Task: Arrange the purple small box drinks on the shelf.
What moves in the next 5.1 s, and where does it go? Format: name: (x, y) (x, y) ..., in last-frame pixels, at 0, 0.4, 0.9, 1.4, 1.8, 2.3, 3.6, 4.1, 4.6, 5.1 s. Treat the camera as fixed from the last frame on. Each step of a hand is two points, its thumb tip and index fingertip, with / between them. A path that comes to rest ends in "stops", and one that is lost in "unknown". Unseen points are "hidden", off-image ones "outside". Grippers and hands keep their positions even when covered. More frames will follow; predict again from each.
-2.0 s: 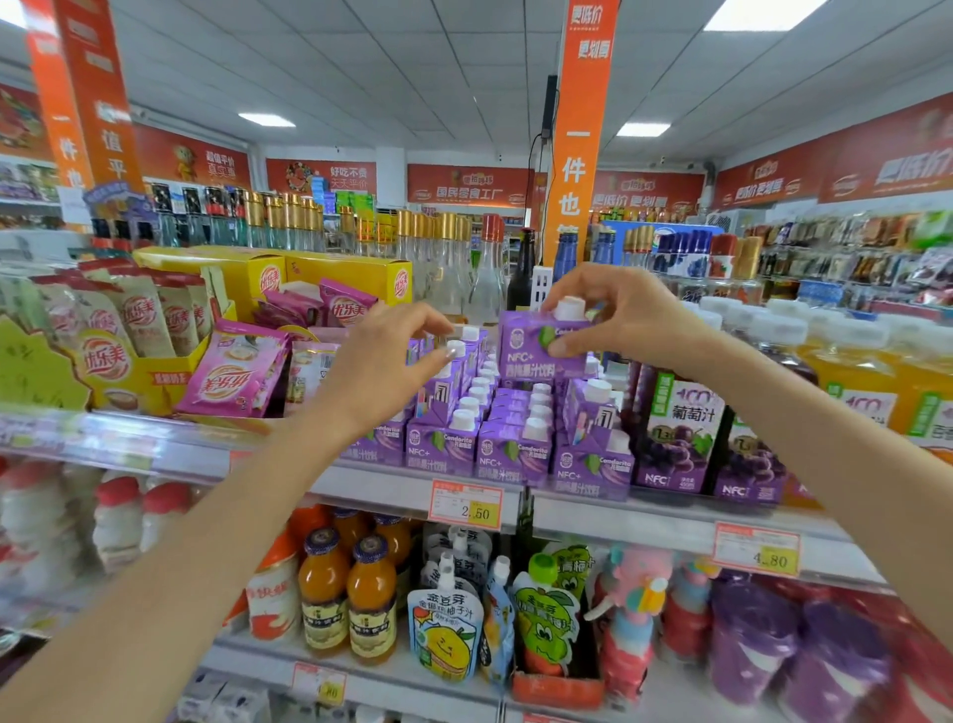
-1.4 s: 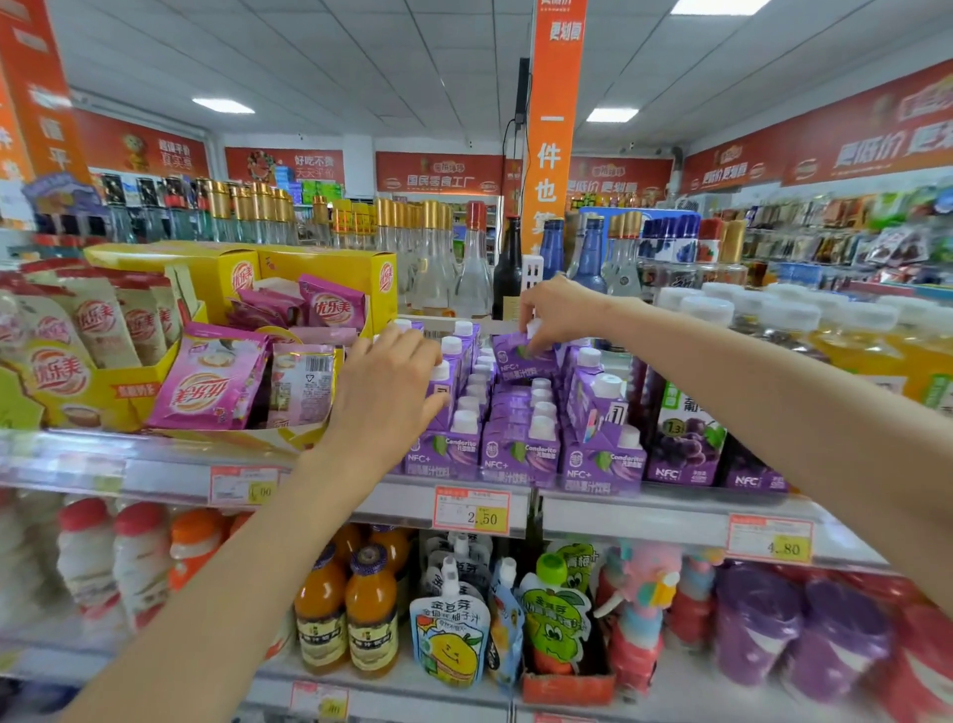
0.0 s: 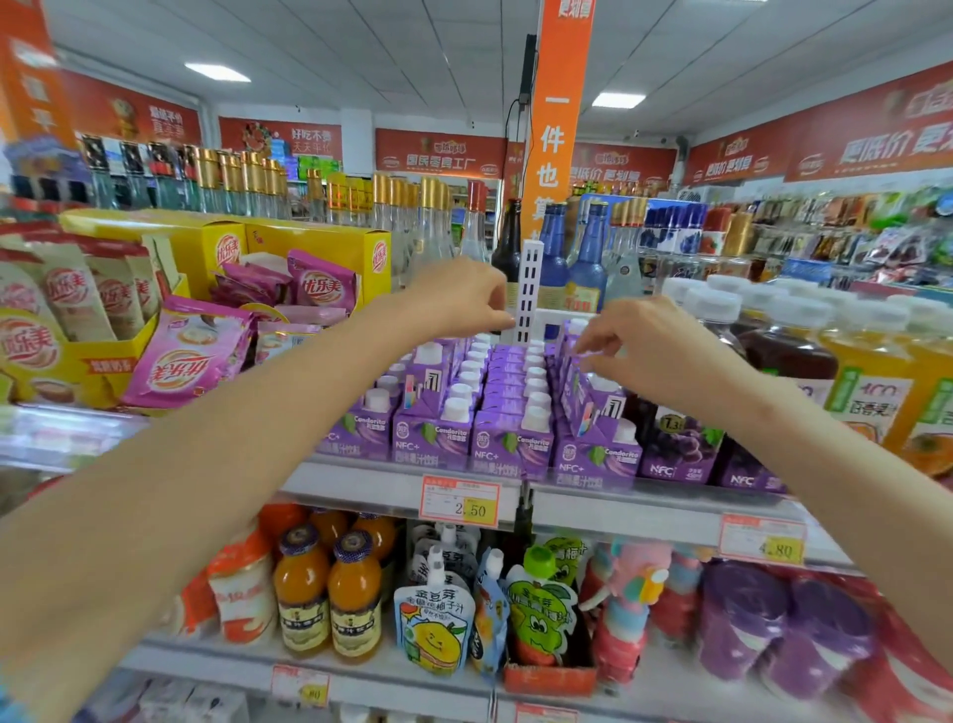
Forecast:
small purple juice carton with white cap: hidden hidden hidden (538, 291) (532, 329) (511, 387) (559, 378) (545, 370) (559, 387) (553, 394)
left hand: (519, 318)/(497, 310) (542, 343)/(519, 344) (541, 352)/(525, 343) (549, 255)/(534, 264) (505, 283)/(511, 287) (533, 351)/(484, 360) (552, 415)/(525, 375) (574, 407)/(501, 335) (531, 415)/(507, 326) (533, 413)/(502, 368)
right hand: (578, 356)/(570, 352) (593, 374)/(583, 372) (587, 372)/(577, 368) (587, 374)/(581, 372) (555, 357)/(592, 271) (510, 418)/(552, 401) (613, 363)/(581, 364) (598, 370)/(597, 381) (588, 420)/(604, 343) (561, 423)/(577, 340)

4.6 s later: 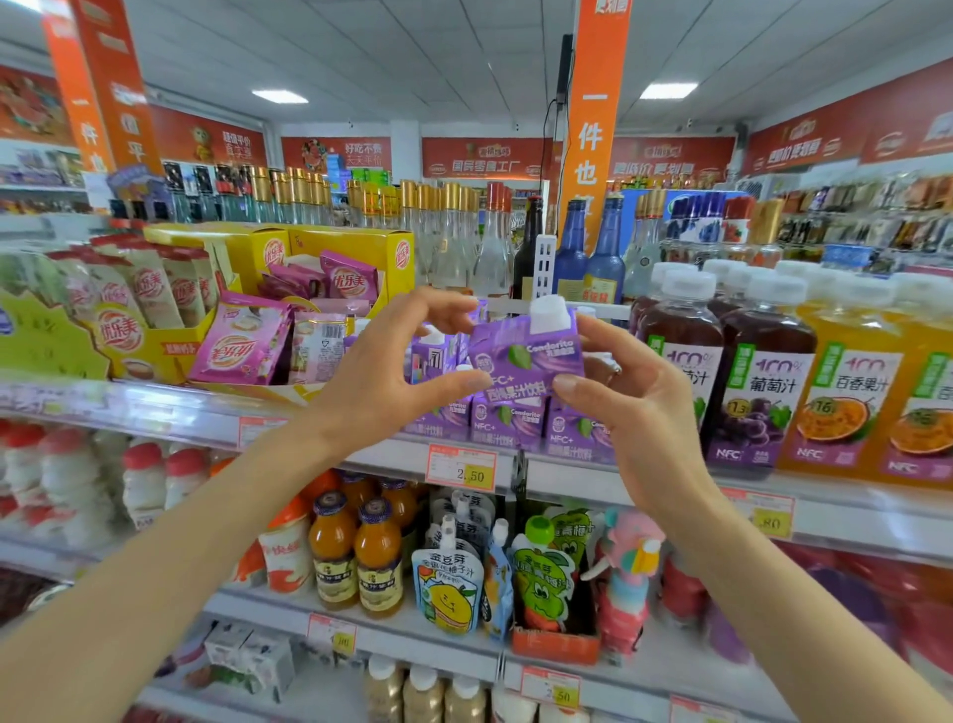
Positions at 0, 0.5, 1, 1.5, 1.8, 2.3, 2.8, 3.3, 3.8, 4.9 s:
small purple juice carton with white cap: (526, 355) (523, 361) (516, 289) (522, 324) (527, 329) (522, 342) hidden hidden hidden hidden
small purple juice carton with white cap: hidden hidden hidden hidden hidden hidden (530, 340) (524, 268) (518, 336) (531, 357)
left hand: (490, 373)/(480, 302) (498, 374)/(480, 340) (440, 368)/(437, 315) (441, 378)/(438, 324) (440, 382)/(435, 328) (444, 377)/(439, 322) (438, 387)/(432, 335) (460, 357)/(452, 296) (510, 372)/(484, 288) (529, 408)/(510, 345)
right hand: (551, 383)/(564, 316) (526, 385)/(539, 312) (511, 289)/(520, 254) (530, 320)/(542, 312) (538, 324)/(545, 313) (538, 331)/(541, 331) (545, 331)/(545, 330) (538, 232)/(527, 229) (535, 295)/(545, 277) (539, 395)/(567, 383)

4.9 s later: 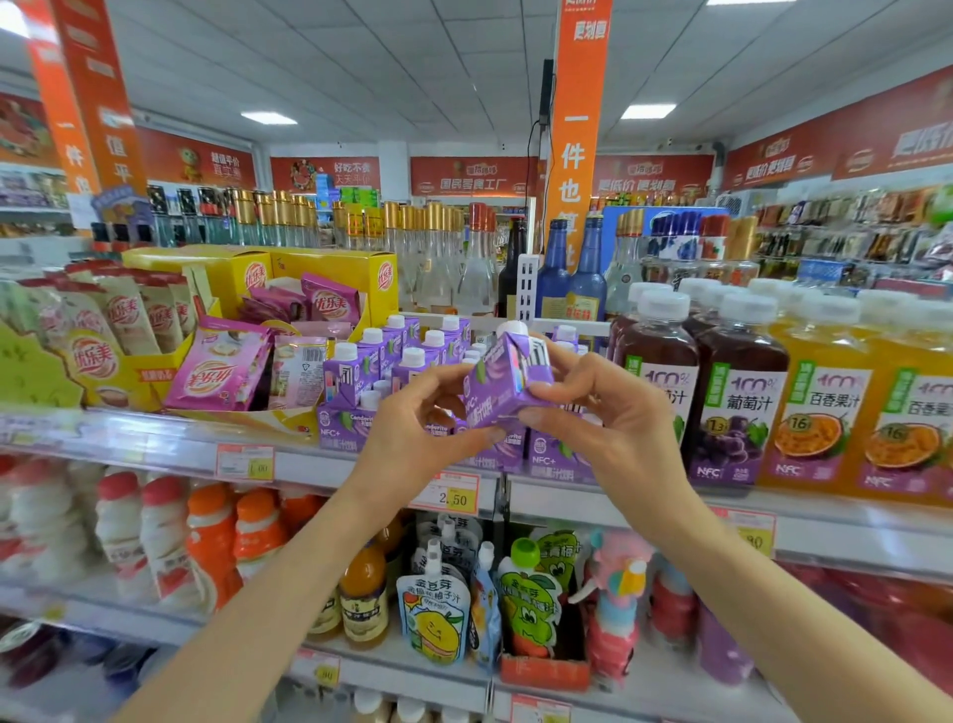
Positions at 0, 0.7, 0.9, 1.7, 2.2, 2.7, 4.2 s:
small purple juice carton with white cap: (506, 382) (507, 393) (497, 382) (512, 396) (520, 389) (499, 352) (512, 353)
left hand: (506, 433)/(488, 369) (494, 437)/(481, 368) (488, 418)/(473, 348) (490, 368)/(479, 333) (511, 404)/(488, 349) (473, 368)/(443, 302) (417, 404)/(415, 345)
right hand: (514, 421)/(540, 410) (551, 346)/(533, 321) (515, 420)/(518, 328) (541, 431)/(527, 356) (522, 423)/(526, 348) (505, 367)/(518, 331) (525, 343)/(528, 338)

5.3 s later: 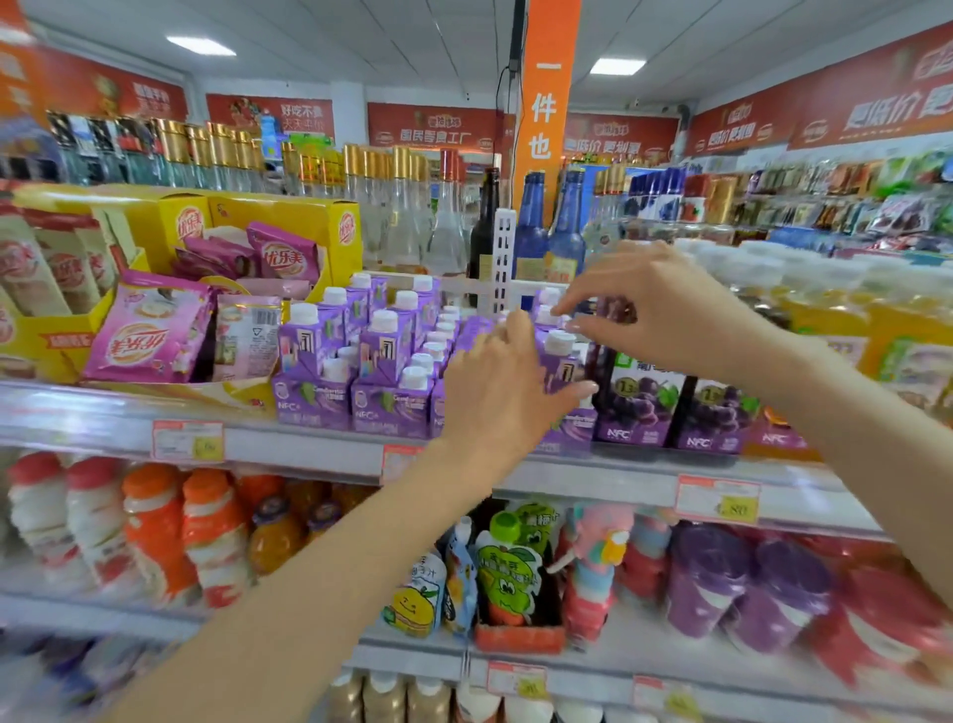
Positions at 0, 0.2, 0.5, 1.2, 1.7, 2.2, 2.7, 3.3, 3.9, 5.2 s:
small purple juice carton with white cap: (557, 365) (556, 367) (530, 356) (453, 449) (455, 490) (452, 507) (448, 500) (462, 506) (453, 494) (482, 355)
left hand: (591, 367)/(522, 326) (589, 379)/(518, 351) (542, 361)/(513, 358) (409, 445)/(407, 414) (396, 470)/(415, 459) (441, 501)/(424, 446) (473, 503)/(416, 447) (484, 488)/(453, 461) (484, 501)/(459, 455) (499, 348)/(447, 338)
right hand: (562, 316)/(554, 314) (599, 334)/(587, 338) (593, 377)/(586, 342) (483, 492)/(482, 396) (508, 539)/(494, 432) (459, 580)/(490, 470) (447, 574)/(484, 479) (446, 549)/(471, 490) (447, 519)/(442, 458) (570, 428)/(562, 417)

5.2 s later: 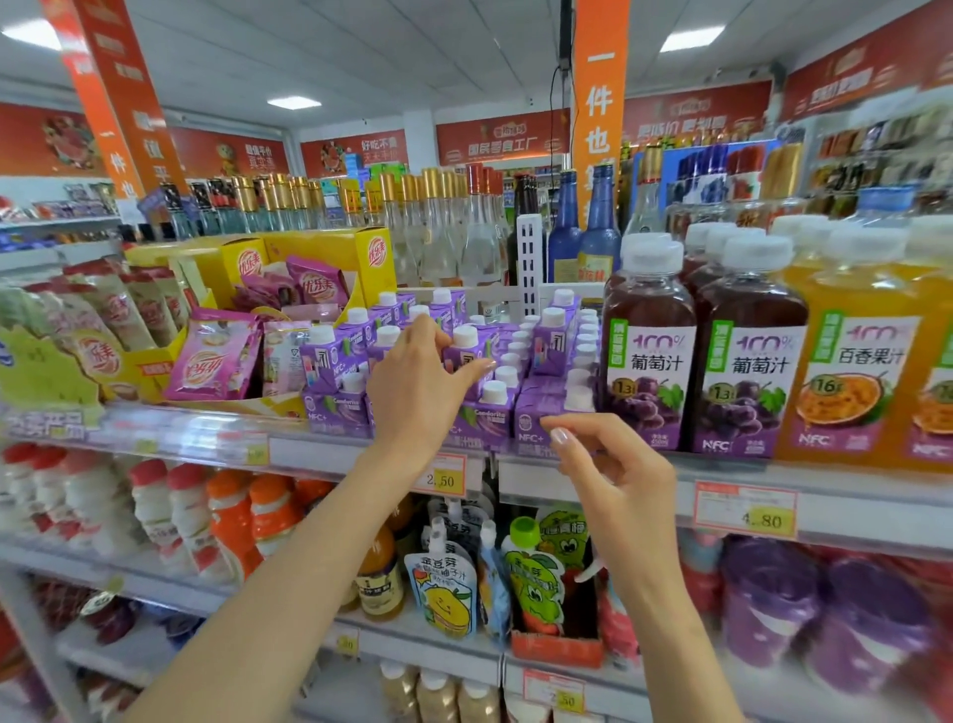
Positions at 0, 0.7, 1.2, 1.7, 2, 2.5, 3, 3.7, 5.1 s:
small purple juice carton with white cap: (551, 343) (552, 345) (490, 282) (376, 379) (323, 387) (288, 391) (344, 405) (325, 393) (507, 282)
left hand: (495, 354)/(445, 347) (571, 315)/(536, 310) (473, 262)/(460, 263) (358, 370)/(352, 327) (320, 390)/(309, 341) (254, 401)/(252, 351) (308, 396)/(297, 392) (278, 376)/(284, 395) (474, 386)/(468, 309)
right hand: (554, 431)/(540, 421) (590, 451)/(577, 445) (532, 444)/(522, 431) (370, 404)/(369, 332) (323, 408)/(332, 353) (300, 370)/(313, 350) (347, 375)/(364, 353) (375, 339)/(340, 272) (510, 289)/(474, 271)

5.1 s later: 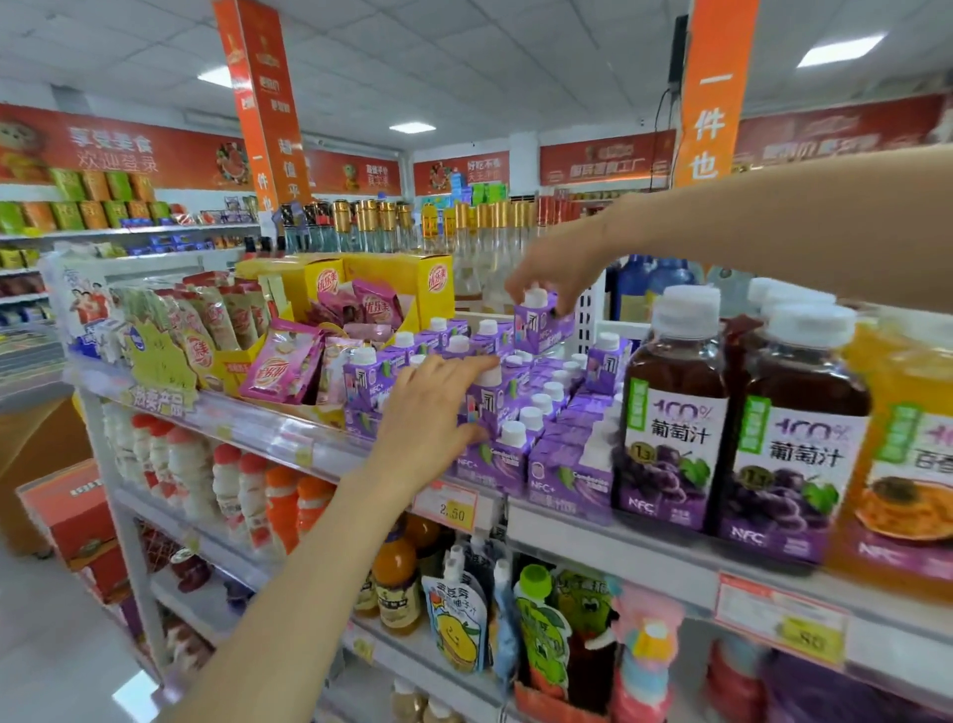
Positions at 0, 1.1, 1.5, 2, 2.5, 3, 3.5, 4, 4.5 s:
small purple juice carton with white cap: (542, 323) (525, 366) stops
small purple juice carton with white cap: (605, 364) (605, 364) (573, 352) (517, 331) (410, 392) (401, 463) (408, 497) (383, 532) (401, 500)
left hand: (494, 424)/(497, 347) (487, 447)/(483, 367) (493, 443)/(492, 358) (509, 397)/(479, 340) (410, 415)/(413, 398) (374, 486)/(394, 472) (396, 522)/(392, 483) (332, 495)/(393, 467) (361, 496)/(379, 481)

